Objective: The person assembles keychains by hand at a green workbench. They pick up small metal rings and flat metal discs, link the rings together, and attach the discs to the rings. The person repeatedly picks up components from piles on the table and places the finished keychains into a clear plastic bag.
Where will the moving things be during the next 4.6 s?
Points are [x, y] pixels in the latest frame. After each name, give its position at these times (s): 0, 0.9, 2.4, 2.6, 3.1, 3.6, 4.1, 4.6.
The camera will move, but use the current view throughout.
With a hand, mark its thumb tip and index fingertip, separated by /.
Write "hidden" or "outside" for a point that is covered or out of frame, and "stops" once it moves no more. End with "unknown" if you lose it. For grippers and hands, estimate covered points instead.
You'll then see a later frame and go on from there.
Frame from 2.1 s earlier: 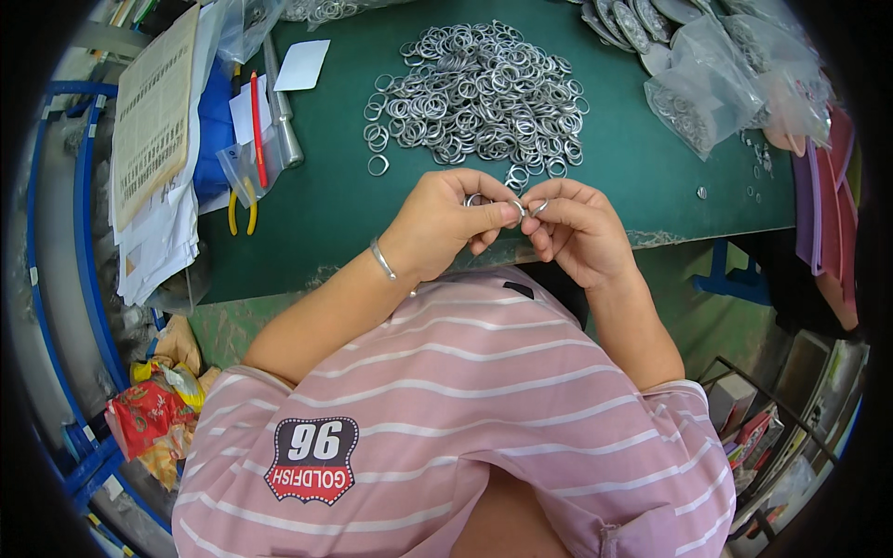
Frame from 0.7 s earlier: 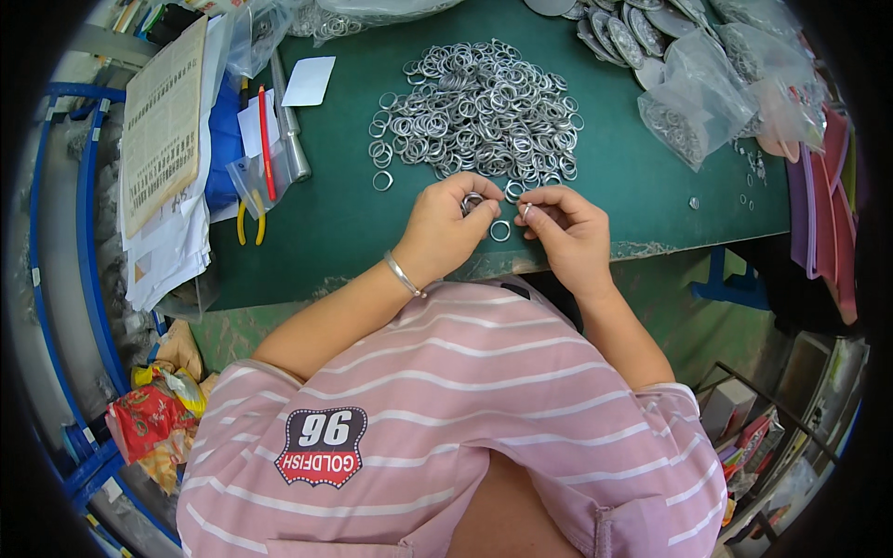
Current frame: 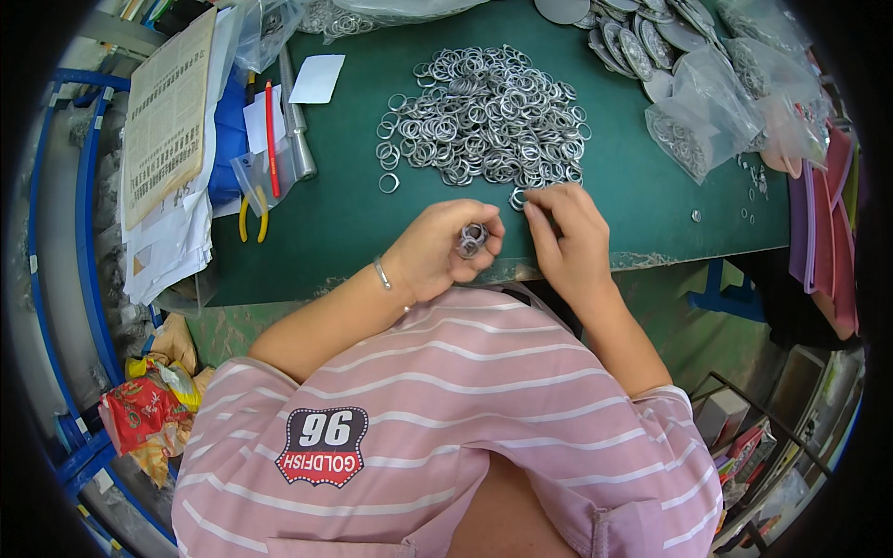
metal ring: hidden hidden [557, 217] [559, 212] [556, 212] [551, 222] [533, 235] hidden
metal ring: hidden hidden [537, 209] [537, 209] [519, 216] [522, 217] [524, 234] hidden
left hand: [487, 215]/[500, 226] [489, 199]/[495, 216] [500, 205]/[505, 198] [519, 221]/[528, 210] [506, 230]/[515, 216] [514, 220]/[521, 211] [538, 249]/[530, 225] [477, 196]/[499, 184]
right hand: [532, 212]/[528, 197] [533, 220]/[531, 205] [565, 216]/[566, 203] [580, 212]/[577, 203] [570, 219]/[567, 203] [559, 221]/[554, 207] [548, 238]/[541, 225] [557, 199]/[556, 187]

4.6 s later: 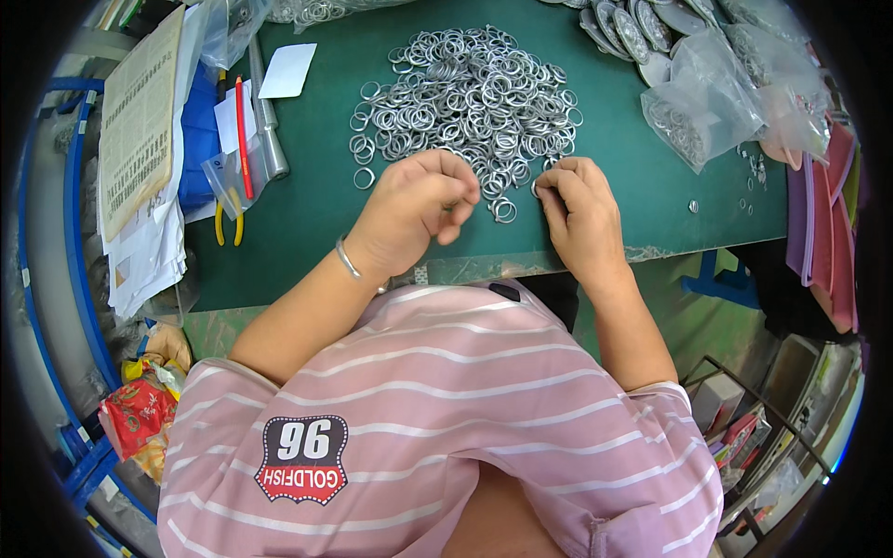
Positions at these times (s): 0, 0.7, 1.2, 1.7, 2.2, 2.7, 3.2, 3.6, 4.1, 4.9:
metal ring: [540, 188] [536, 209] hidden hidden hidden hidden hidden hidden hidden hidden
metal ring: hidden [548, 176] [548, 173] [528, 207] hidden hidden hidden hidden hidden hidden
metal ring: hidden hidden hidden hidden [534, 177] [552, 198] [551, 199] hidden hidden hidden
left hand: [457, 190]/[481, 177] [499, 219]/[508, 213] [496, 191]/[488, 185] [495, 185]/[490, 182] outside/[464, 39] [519, 162]/[530, 143] [501, 175]/[507, 164] [490, 203]/[500, 189] [508, 191]/[510, 181] [511, 185]/[514, 177]
right hand: [545, 189]/[544, 176] [546, 212]/[552, 202] [545, 181]/[554, 167] [532, 206]/[527, 190] [532, 186]/[536, 169] [549, 191]/[541, 178] [550, 189]/[544, 180] [536, 183]/[532, 167] [545, 196]/[547, 187] [554, 189]/[552, 173]

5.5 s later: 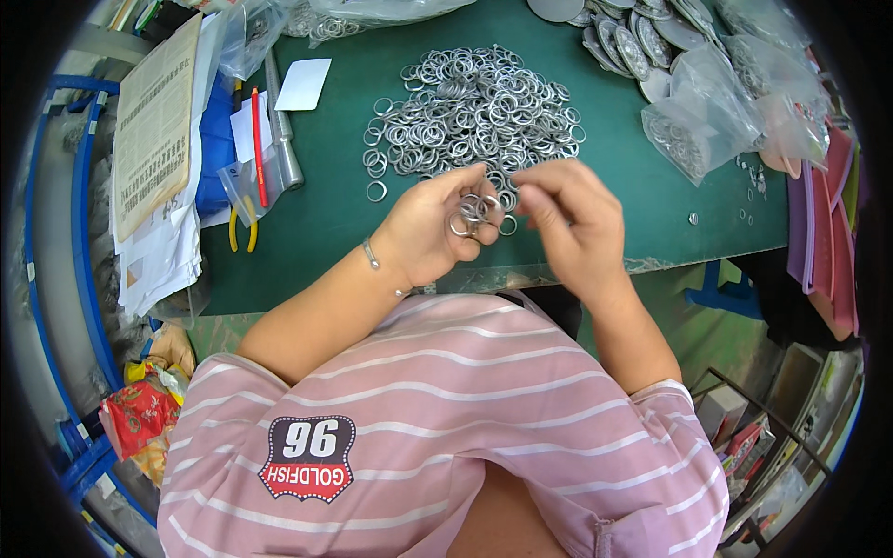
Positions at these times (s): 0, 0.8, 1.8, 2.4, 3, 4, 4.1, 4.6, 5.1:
bunch of metal rings: [472, 213] [470, 213] outside hidden hidden hidden hidden hidden hidden
bunch of metal rings: hidden hidden hidden hidden [496, 220] [438, 260] [438, 264] [449, 214] [459, 226]
left hand: [474, 162]/[492, 192] [508, 219]/[504, 211] outside [502, 231]/[505, 211] [499, 202]/[513, 194] [458, 205]/[474, 224] [456, 204]/[476, 229] [464, 216]/[463, 203] [490, 225]/[492, 211]
right hand: [521, 199]/[517, 187] [535, 216]/[550, 199] [499, 246]/[487, 225] [523, 223]/[527, 207] [534, 218]/[540, 207] [469, 249]/[477, 236] [459, 263]/[465, 246] [542, 231]/[526, 217] [537, 222]/[541, 211]

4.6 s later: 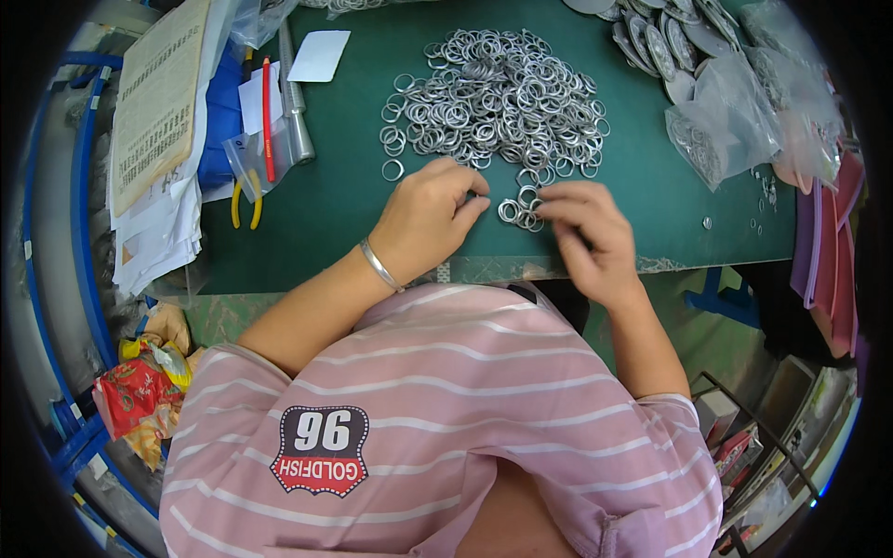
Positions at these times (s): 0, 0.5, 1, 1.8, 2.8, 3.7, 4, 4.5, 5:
bunch of metal rings: [466, 198] [476, 211] [487, 226] [480, 234] [457, 217] [478, 248] hidden hidden hidden
left hand: [481, 201]/[481, 188] [508, 212]/[511, 199] [523, 236]/[516, 222] [507, 199]/[509, 228] [482, 174]/[491, 203] [504, 198]/[519, 234] unknown
right hand: [561, 222]/[547, 207] [556, 213]/[561, 202] [560, 224]/[566, 216] [548, 206]/[552, 183] [543, 225]/[545, 218] [548, 224]/[544, 213] [505, 216]/[508, 192] [537, 215]/[552, 192] [560, 204]/[563, 195]

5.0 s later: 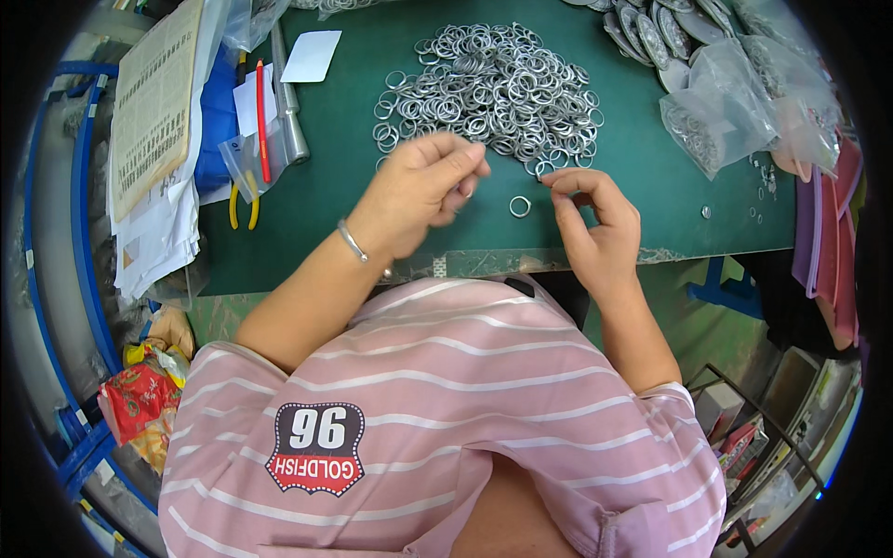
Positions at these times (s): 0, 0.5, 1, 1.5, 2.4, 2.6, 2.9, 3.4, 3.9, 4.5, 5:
metal ring: [519, 206] [488, 198] hidden hidden hidden hidden hidden hidden hidden hidden hidden
bunch of metal rings: hidden hidden hidden [540, 200] [528, 199] [543, 206] [551, 212] [491, 242] hidden hidden [447, 112]
left hand: [478, 148]/[486, 168] [477, 207]/[472, 199] outside [516, 140]/[517, 122] [474, 188]/[479, 177] [485, 199]/[485, 189] [506, 221]/[505, 217] [506, 189]/[525, 219] [484, 194]/[485, 174] [492, 203]/[501, 206] [450, 71]/[476, 93]
right hand: [555, 197]/[557, 188] [531, 211]/[528, 199] [552, 183]/[559, 167] [542, 204]/[544, 188] [534, 194]/[531, 177] [538, 200]/[536, 188] [545, 206]/[545, 188] [530, 227]/[526, 226] [520, 187]/[515, 170] [534, 194]/[529, 178] [572, 190]/[557, 175]

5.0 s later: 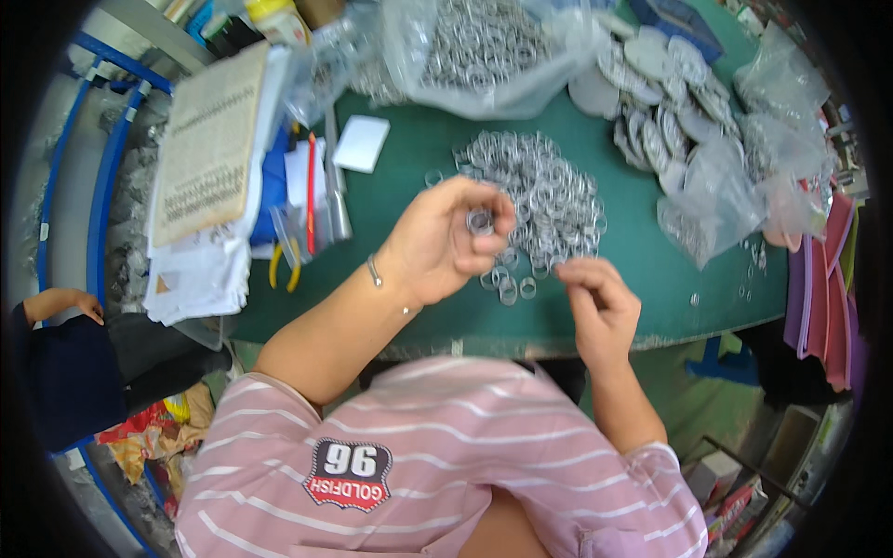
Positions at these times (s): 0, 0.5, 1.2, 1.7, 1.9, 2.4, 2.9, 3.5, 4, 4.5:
metal ring: hidden hidden hidden [509, 285] [516, 292] [507, 305] hidden hidden hidden hidden
metal ring: hidden hidden hidden hidden hidden hidden [512, 259] [547, 279] [547, 282] hidden
left hand: [486, 187]/[505, 208] [539, 233]/[541, 224] [518, 296]/[523, 295] [490, 283]/[487, 272] [491, 287]/[488, 274] [503, 282]/[510, 297] outside [503, 268]/[510, 258] [509, 269]/[512, 262] [488, 102]/[490, 85]
right hand: [576, 288]/[564, 275] [554, 293]/[551, 283] [543, 298]/[559, 282] [515, 288]/[522, 272] [519, 290]/[526, 270] [518, 304]/[521, 295] [516, 261]/[519, 250] [546, 274]/[539, 271] [545, 272]/[539, 265] [540, 101]/[536, 86]

